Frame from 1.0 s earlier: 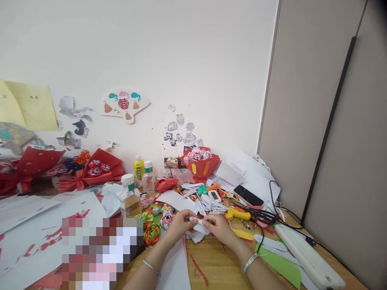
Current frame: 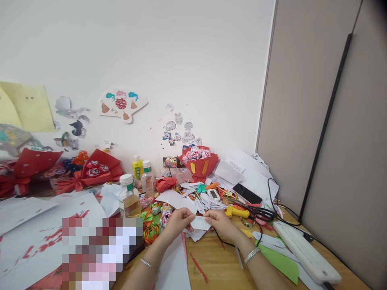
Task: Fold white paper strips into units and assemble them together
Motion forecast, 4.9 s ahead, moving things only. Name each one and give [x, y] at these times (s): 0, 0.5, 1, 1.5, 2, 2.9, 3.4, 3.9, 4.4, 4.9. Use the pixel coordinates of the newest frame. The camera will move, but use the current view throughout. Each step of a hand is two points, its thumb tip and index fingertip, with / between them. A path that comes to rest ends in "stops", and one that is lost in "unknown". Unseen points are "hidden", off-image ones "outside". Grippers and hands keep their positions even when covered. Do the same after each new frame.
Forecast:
left hand: [197, 215]/[193, 220] [197, 214]/[192, 219] [195, 214]/[191, 218] [200, 228]/[197, 234] [196, 211]/[192, 216] [195, 213]/[194, 211] [195, 212]/[196, 214] [196, 215]/[195, 216] [200, 218]/[197, 222] [199, 218]/[197, 223]
right hand: [204, 219]/[202, 222] [206, 218]/[207, 223] [206, 217]/[207, 222] [202, 222]/[200, 227] [199, 223]/[197, 217] [205, 215]/[203, 211] [207, 213]/[205, 213] unknown

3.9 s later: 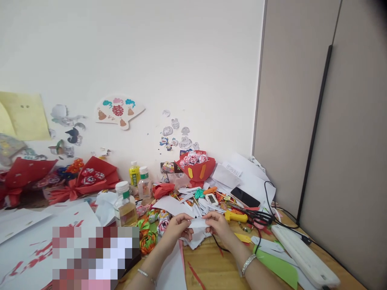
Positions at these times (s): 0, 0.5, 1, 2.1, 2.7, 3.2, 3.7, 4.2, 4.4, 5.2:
white paper strip: [198, 223] [198, 226] [197, 226] [198, 228] [197, 230] [199, 234] [197, 230] [198, 227] [198, 226] [195, 227]
left hand: [194, 221]/[193, 222] [199, 224]/[196, 228] [198, 223]/[196, 229] [197, 223]/[197, 235] [200, 229]/[198, 229] [201, 228]/[198, 236] [195, 221]/[195, 232] [195, 219]/[190, 226] [194, 218]/[191, 225] [196, 222]/[196, 224]

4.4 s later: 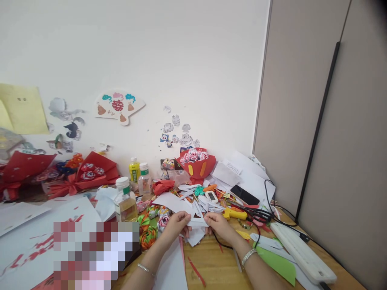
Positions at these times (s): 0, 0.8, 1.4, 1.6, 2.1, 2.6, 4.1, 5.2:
white paper strip: [197, 222] [194, 223] [194, 225] [194, 224] [194, 224] [195, 225] [195, 225] [212, 204]
left hand: [194, 214]/[191, 221] [196, 218]/[195, 220] [193, 212]/[191, 222] [192, 211]/[189, 221] [192, 210]/[192, 219] [195, 212]/[197, 230] [195, 212]/[192, 223] unknown
right hand: [204, 216]/[205, 225] [200, 225]/[200, 230] [196, 231]/[199, 231] [196, 229]/[200, 229] [197, 225]/[201, 234] [197, 226]/[198, 237] [197, 225]/[199, 236] [213, 204]/[212, 205]

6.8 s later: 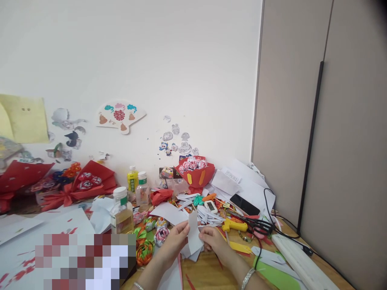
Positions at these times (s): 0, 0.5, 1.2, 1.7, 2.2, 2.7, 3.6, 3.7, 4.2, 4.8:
white paper strip: [193, 234] [193, 232] [194, 237] [194, 238] [190, 250] [190, 255] [197, 244] [197, 245] [199, 240] [194, 246]
left hand: [192, 225]/[200, 224] [200, 233]/[198, 237] [203, 238]/[196, 242] [203, 234]/[199, 244] [198, 230]/[196, 237] [199, 231]/[196, 238] [203, 241]/[198, 245] [203, 241]/[198, 245] [203, 240]/[195, 245] [201, 233]/[198, 242]
right hand: [199, 234]/[203, 242] [200, 231]/[198, 230] [199, 233]/[200, 237] [200, 231]/[203, 238] [198, 234]/[203, 240] [197, 236]/[202, 242] [204, 229]/[208, 234] [204, 228]/[209, 234] [205, 228]/[209, 233] [201, 232]/[204, 237]

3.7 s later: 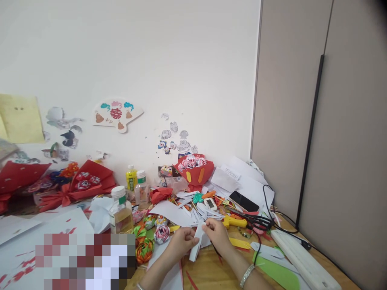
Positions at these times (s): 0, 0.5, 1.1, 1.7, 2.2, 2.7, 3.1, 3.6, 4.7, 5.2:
white paper strip: [197, 241] [199, 237] [194, 242] [196, 230] [198, 228] [201, 225] [203, 227] [204, 230] [201, 235] [201, 236]
left hand: [203, 237]/[198, 241] [203, 236]/[195, 242] [200, 230]/[197, 239] [200, 229]/[196, 238] [201, 232]/[199, 242] [200, 231]/[200, 241] [201, 231]/[200, 241] [202, 232]/[201, 243] [200, 235]/[196, 245] [199, 234]/[193, 244]
right hand: [204, 225]/[208, 230] [204, 224]/[208, 229] [201, 228]/[204, 233] [200, 225]/[201, 229] [201, 225]/[203, 231] [200, 226]/[201, 229] [200, 226]/[202, 230] [198, 231]/[198, 230] [199, 229]/[199, 237] [204, 221]/[205, 230]

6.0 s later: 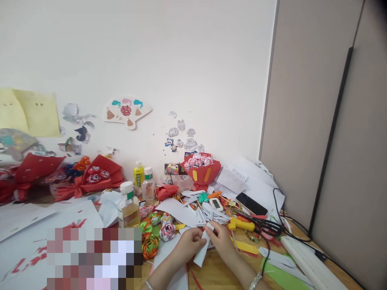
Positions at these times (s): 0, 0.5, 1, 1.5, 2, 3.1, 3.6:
white paper strip: [203, 246] [203, 244] [204, 238] stops
left hand: [210, 239]/[205, 242] [208, 239]/[205, 242] [206, 229]/[204, 240] stops
right hand: [208, 226]/[207, 233] [209, 225]/[206, 232] [206, 227]/[202, 234] [204, 230]/[202, 237] [204, 229]/[204, 239] stops

